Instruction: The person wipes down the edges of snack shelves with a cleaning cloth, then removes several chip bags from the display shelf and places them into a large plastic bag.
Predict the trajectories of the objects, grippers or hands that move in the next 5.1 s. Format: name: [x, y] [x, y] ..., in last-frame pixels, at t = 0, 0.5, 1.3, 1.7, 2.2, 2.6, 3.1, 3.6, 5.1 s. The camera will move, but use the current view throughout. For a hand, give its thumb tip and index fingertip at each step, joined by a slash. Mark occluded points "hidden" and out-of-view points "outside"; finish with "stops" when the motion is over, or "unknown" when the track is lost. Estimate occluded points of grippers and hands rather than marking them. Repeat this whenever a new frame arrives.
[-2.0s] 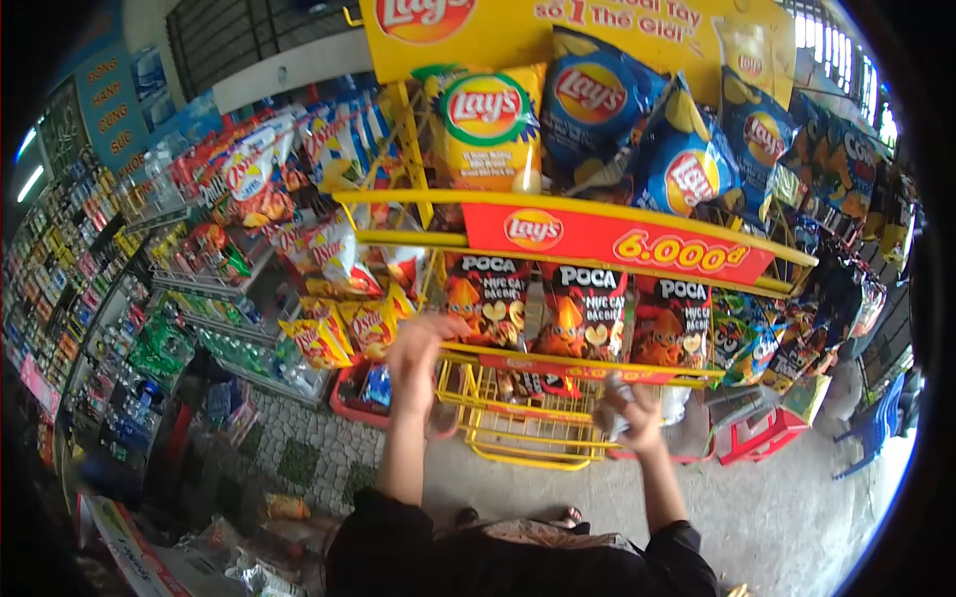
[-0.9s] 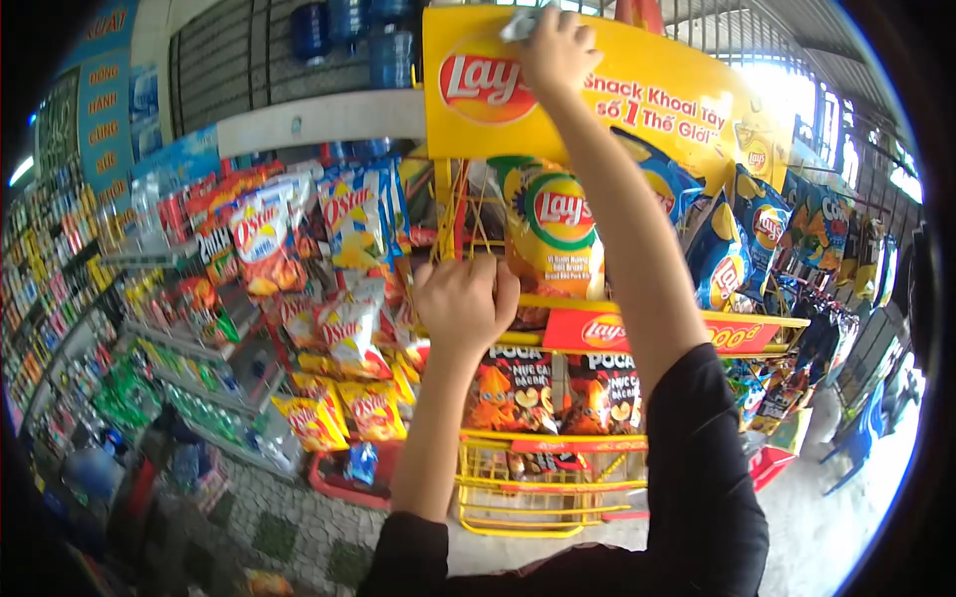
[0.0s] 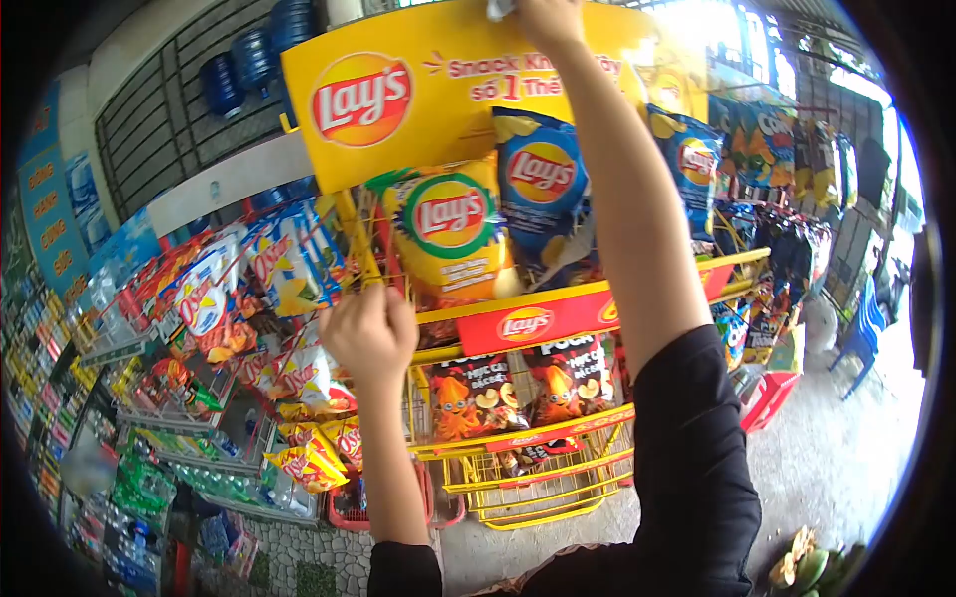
grey-white cleaning cloth: [502, 9] [645, 17] [512, 22] [667, 41] [672, 111] [558, 172] [297, 351] [444, 281] [462, 317]
left hand: [390, 289]/[387, 311] [390, 281]/[386, 306] [382, 284]/[374, 292] [369, 291]/[357, 290] [359, 288]/[347, 286] [384, 280]/[379, 299] [248, 351]/[232, 315] [402, 325]/[386, 273] [475, 327]/[441, 290]
right hand: [509, 15]/outside [638, 19]/[658, 4] [528, 32]/outside [668, 57]/[673, 24] [682, 118]/[664, 94] [658, 53]/[647, 23] [334, 355]/[319, 338] [422, 347]/[423, 326] [490, 314]/[490, 281]

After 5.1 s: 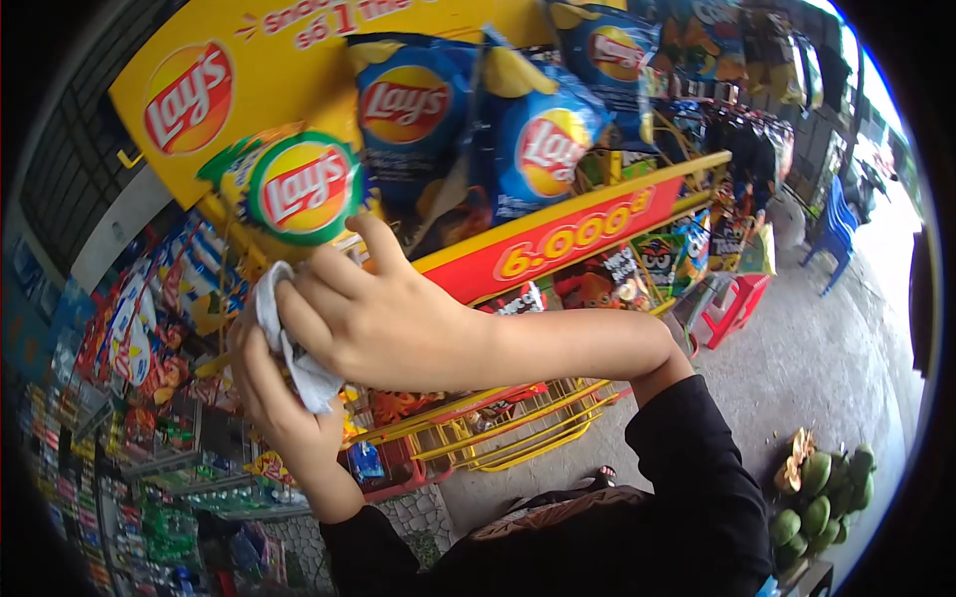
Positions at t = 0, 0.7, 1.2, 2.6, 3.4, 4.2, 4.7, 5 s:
grey-white cleaning cloth: [291, 340] [585, 195] [724, 163] [490, 104] [689, 107] [565, 100] [660, 107] [685, 84]
yellow and green Lay's chip bag: [303, 191] [303, 191] [303, 191] [238, 223] [200, 264] stops
blue Lay's chip bag: [409, 116] [409, 116] [409, 116] [394, 134] [312, 125] [334, 169] stops
blue Lay's chip bag: [538, 131] [538, 131] [538, 131] [538, 131] [538, 131] [469, 123] [495, 105] [495, 105]
blue Lay's chip bag: [612, 67] [612, 67] [612, 67] [612, 67] [612, 67] [604, 71] [599, 74] [628, 80]
left hand: [314, 344]/[263, 313] [617, 234]/[601, 185] [711, 173]/[703, 140] [207, 192]/[206, 182] [403, 204]/[417, 147] [373, 223]/[384, 194] [278, 105]/[280, 85] [277, 133]/[281, 108]
right hand: [325, 326]/[310, 287] [612, 212]/[610, 174] [708, 178]/[712, 136] [415, 101]/[415, 69] outside [475, 60]/[438, 34] [628, 38]/[605, 14] [641, 40]/[605, 11]

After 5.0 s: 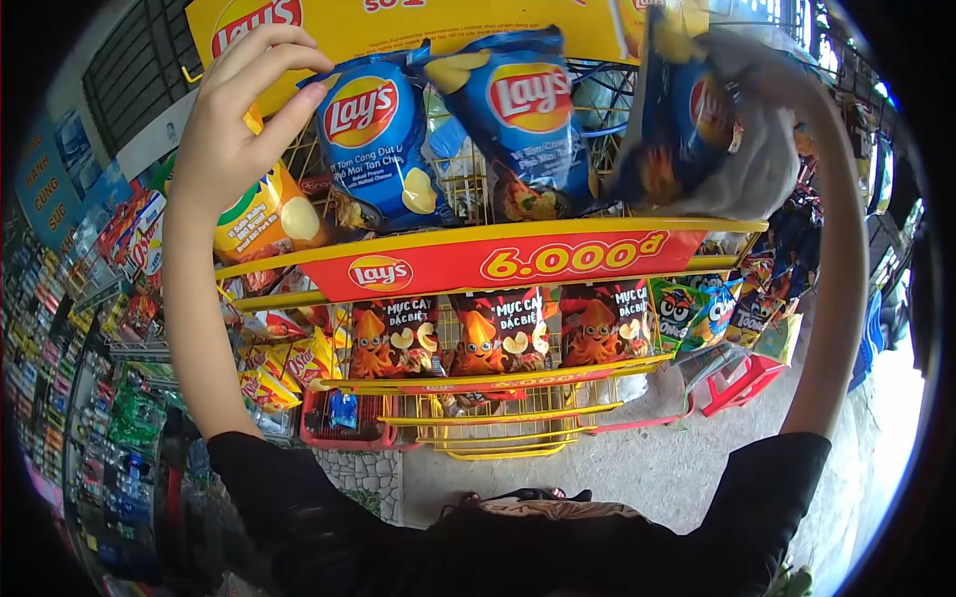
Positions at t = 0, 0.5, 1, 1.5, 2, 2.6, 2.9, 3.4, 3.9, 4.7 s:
grey-white cleaning cloth: [747, 142] [673, 81] [289, 112] [256, 52] [616, 11] [684, 48] [638, 41] outside outside outside
blue Lay's chip bag: [684, 119] [657, 152] stops
left hand: [306, 92]/[315, 71] [394, 134]/[382, 57] [293, 194]/[275, 109] [335, 244]/[311, 254] [332, 238]/[305, 261] [333, 234]/[307, 257] [336, 234]/[310, 254] [329, 241]/[307, 256] [329, 236]/[307, 255] [331, 233]/[307, 254]
right hand: [714, 84]/[684, 44] outside [316, 116]/[261, 114] [239, 45]/[219, 47] outside [678, 23]/[669, 5] [649, 59]/[635, 49] outside outside outside

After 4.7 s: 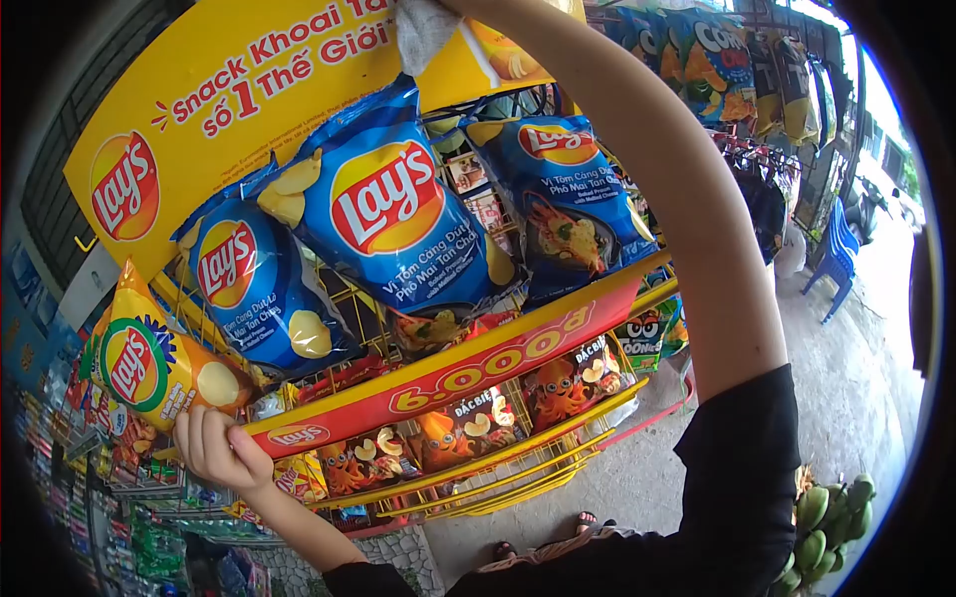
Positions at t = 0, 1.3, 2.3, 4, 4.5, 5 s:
grey-white cleaning cloth: [424, 33] [202, 165] [108, 176] hidden hidden hidden
right hand: outside [217, 169]/[138, 153] [113, 137]/[97, 120] unknown

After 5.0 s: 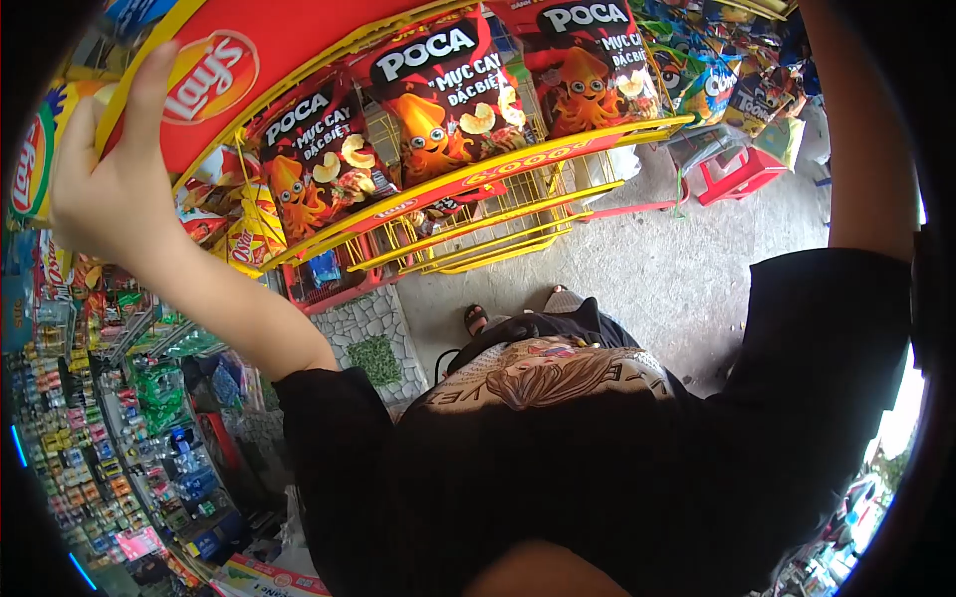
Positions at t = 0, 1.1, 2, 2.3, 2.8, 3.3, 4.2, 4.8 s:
grey-white cleaning cloth: hidden [510, 190] [543, 211] [615, 181] [429, 235] [553, 200] [511, 241] [547, 254]
red and black Poca squid snack bag: [448, 206] [448, 206] [448, 206] [448, 206] [448, 206] [448, 206] [474, 199] [475, 214]

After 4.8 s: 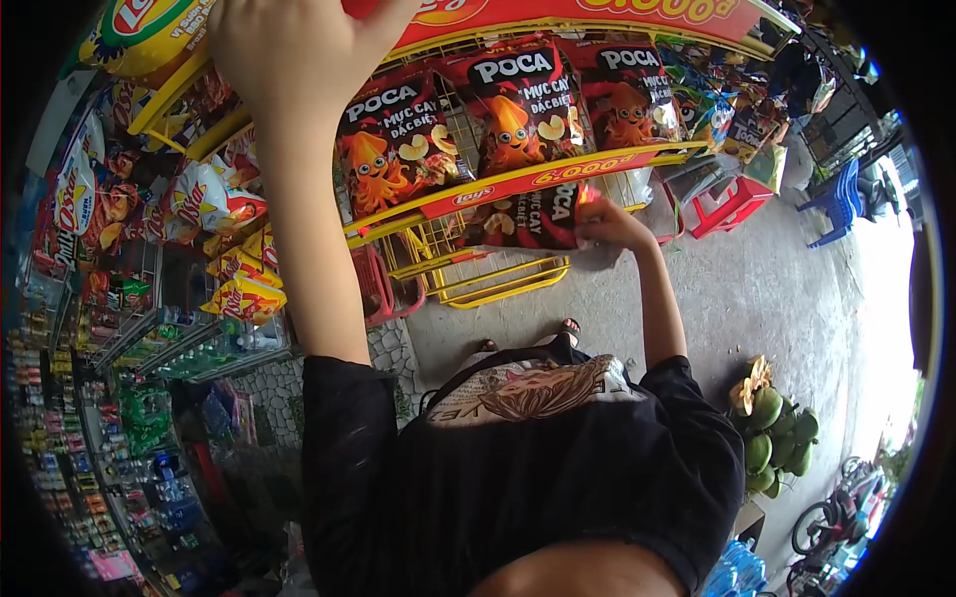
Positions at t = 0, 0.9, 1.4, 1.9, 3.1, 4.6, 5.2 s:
grey-white cleaning cloth: [595, 251] [619, 111] [627, 91] [634, 76] [529, 96] [532, 218] [644, 242]
red and black Poca squid snack bag: [526, 218] [539, 199] [532, 104] [559, 106] [437, 120] stops
left hand: outside [449, 218]/[405, 173] [487, 193]/[479, 152] [529, 193]/[514, 143] [443, 172]/[383, 150] [525, 254]/[552, 226] [669, 263]/[668, 228]
right hand: [579, 234]/[577, 231] [613, 117]/[606, 96] [573, 14]/outside [646, 75]/[658, 62] [522, 128]/[535, 97] [526, 267]/[532, 255] [640, 216]/[629, 220]

